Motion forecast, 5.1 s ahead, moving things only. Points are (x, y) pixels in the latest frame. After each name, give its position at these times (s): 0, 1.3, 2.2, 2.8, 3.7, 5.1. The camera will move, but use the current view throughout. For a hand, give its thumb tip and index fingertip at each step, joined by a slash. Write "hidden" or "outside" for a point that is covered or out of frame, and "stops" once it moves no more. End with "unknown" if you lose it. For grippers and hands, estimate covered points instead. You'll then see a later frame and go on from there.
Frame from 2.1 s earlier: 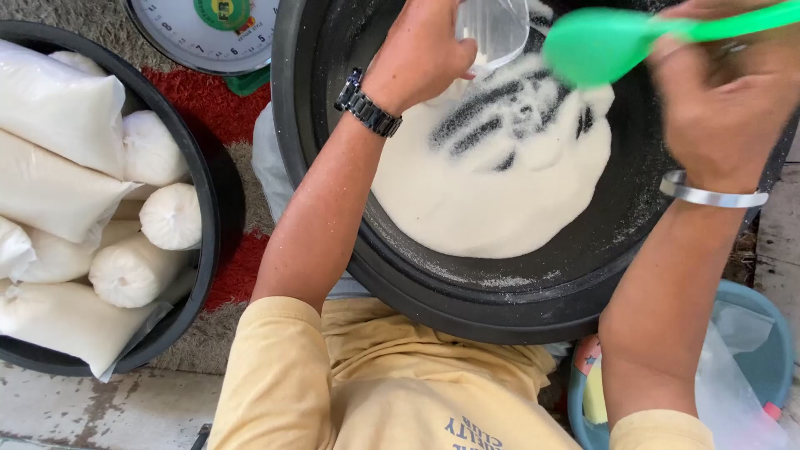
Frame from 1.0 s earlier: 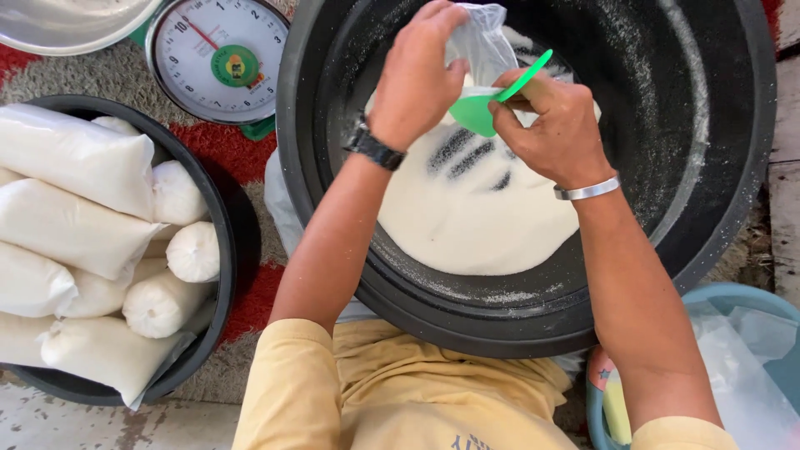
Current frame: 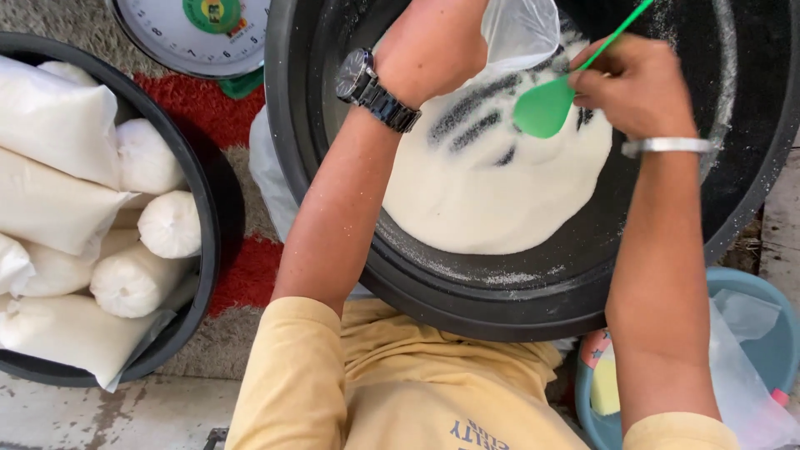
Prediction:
green plastic spoon: (569, 82) (518, 110) outside outside outside outside
clear plastic bag: (512, 35) (499, 13) (480, 17) (479, 31) stops
left hand: (461, 34)/(482, 14) (453, 30)/outside (449, 32)/outside (451, 40)/outside stops
right hand: (578, 82)/(577, 65) (529, 114)/(521, 95) outside outside outside outside

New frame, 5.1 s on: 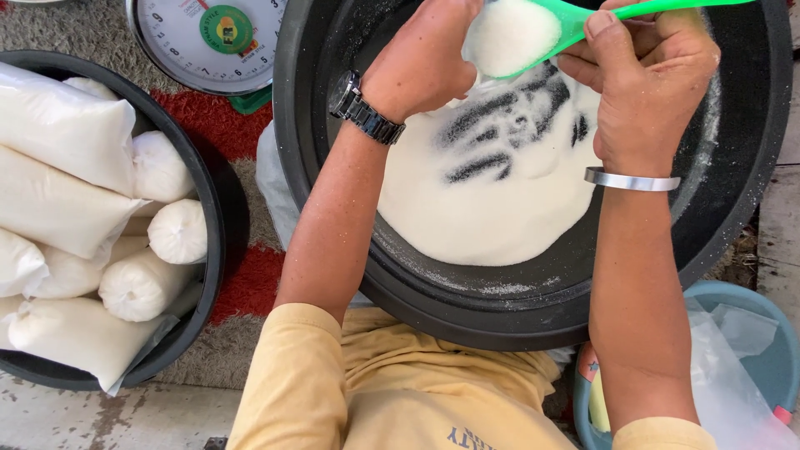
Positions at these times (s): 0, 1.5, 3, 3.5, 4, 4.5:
green plastic spoon: (584, 22) (578, 23) (575, 23) (571, 25) (570, 25) (636, 46)
clear plastic bag: (476, 63) (475, 64) (474, 68) (473, 70) (475, 64) (487, 48)
right hand: (598, 16)/(604, 9) (591, 19)/(599, 11) (582, 22)/(596, 12) (574, 26)/(590, 11) (560, 35)/(586, 15) (645, 48)/(657, 35)

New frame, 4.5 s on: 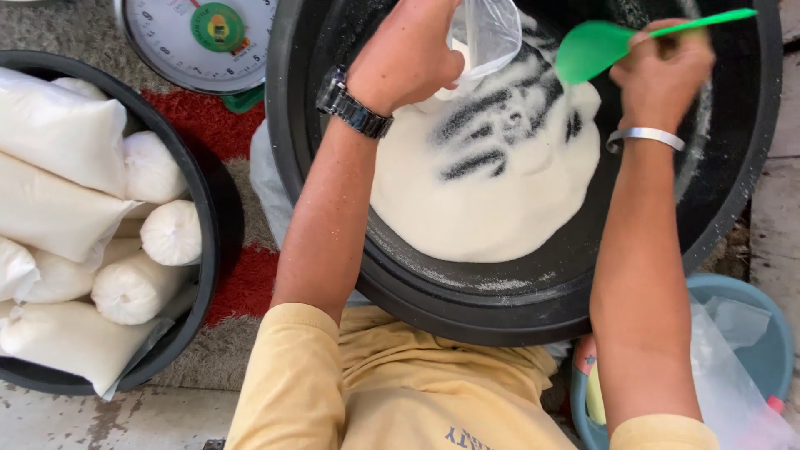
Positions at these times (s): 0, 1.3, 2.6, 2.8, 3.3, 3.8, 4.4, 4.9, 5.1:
green plastic spoon: (631, 39) (470, 117) (594, 14) (582, 14) (566, 19) stops
clear plastic bag: (481, 40) (488, 49) (463, 53) (460, 58) (465, 67) stops
left hand: (445, 59)/outside (446, 62)/(451, 46) (443, 66)/(463, 8) (442, 67)/(459, 20) (445, 69)/(455, 28) (445, 68)/(456, 24) (445, 68)/(462, 13) (444, 66)/(466, 7) (445, 68)/(466, 7)
right hand: (640, 40)/(652, 27) (475, 120)/(480, 109) (622, 12)/(626, 5) (606, 8)/outside (584, 10)/(594, 1) stops

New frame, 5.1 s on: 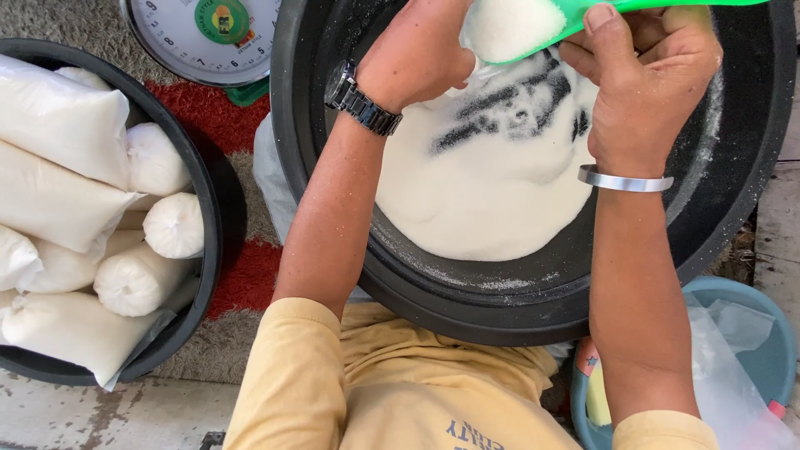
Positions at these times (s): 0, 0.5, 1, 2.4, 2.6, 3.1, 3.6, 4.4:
green plastic spoon: (580, 13) (581, 11) (579, 10) (573, 12) (573, 12) (583, 6) (612, 66) (484, 124)
clear plastic bag: (476, 61) (477, 62) (477, 64) (476, 65) (477, 64) (480, 56) (486, 46) (488, 55)
left hand: (456, 65)/(479, 4) (454, 66)/(479, 1) (455, 65)/outside (453, 63)/(479, 2) (453, 64)/(475, 9) (452, 63)/outside (451, 59)/(449, 42) (454, 66)/(438, 64)
right hand: (597, 8)/outside (595, 6)/outside (593, 11)/(610, 1) (581, 13)/outside (584, 14)/(605, 1) (590, 19)/(606, 1) (626, 60)/(633, 46) (490, 119)/(490, 109)

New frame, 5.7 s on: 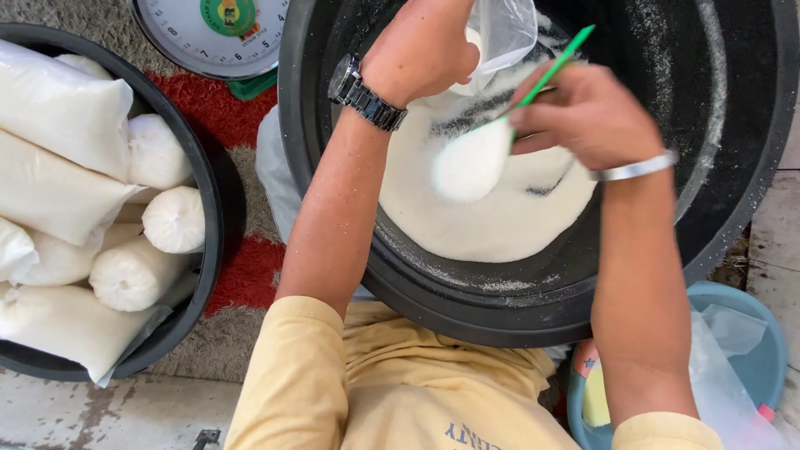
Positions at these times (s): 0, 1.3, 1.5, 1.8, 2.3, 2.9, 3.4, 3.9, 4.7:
green plastic spoon: (510, 116) (575, 21) (577, 20) (574, 21) (574, 19) stops
clear plastic bag: (498, 37) (485, 63) stops
right hand: (519, 120)/(515, 103) (600, 6)/outside (605, 6)/outside (597, 8)/outside (599, 8)/outside (601, 10)/outside (596, 14)/outside (591, 14)/outside (584, 15)/outside

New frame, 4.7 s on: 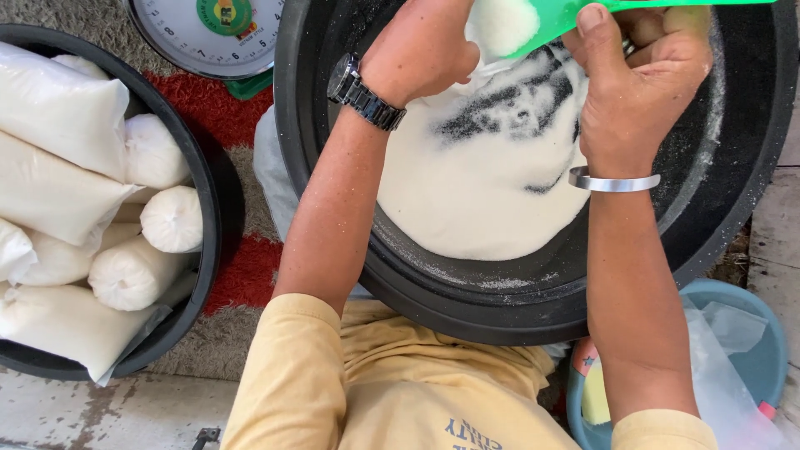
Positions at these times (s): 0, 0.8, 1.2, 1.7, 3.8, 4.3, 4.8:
green plastic spoon: (572, 10) (578, 9) outside (550, 84) (450, 146) (461, 151) (628, 46)
clear plastic bag: (482, 63) (483, 58) (493, 37) (500, 19) hidden (505, 47) (497, 32)
left hand: (460, 59)/(471, 16) (462, 60)/(474, 17) (457, 54)/outside (463, 56)/outside unknown
right hand: (586, 10)/outside (580, 16)/outside outside (552, 99)/(536, 22) (452, 152)/(453, 141) (465, 152)/(462, 140) (651, 43)/(658, 28)

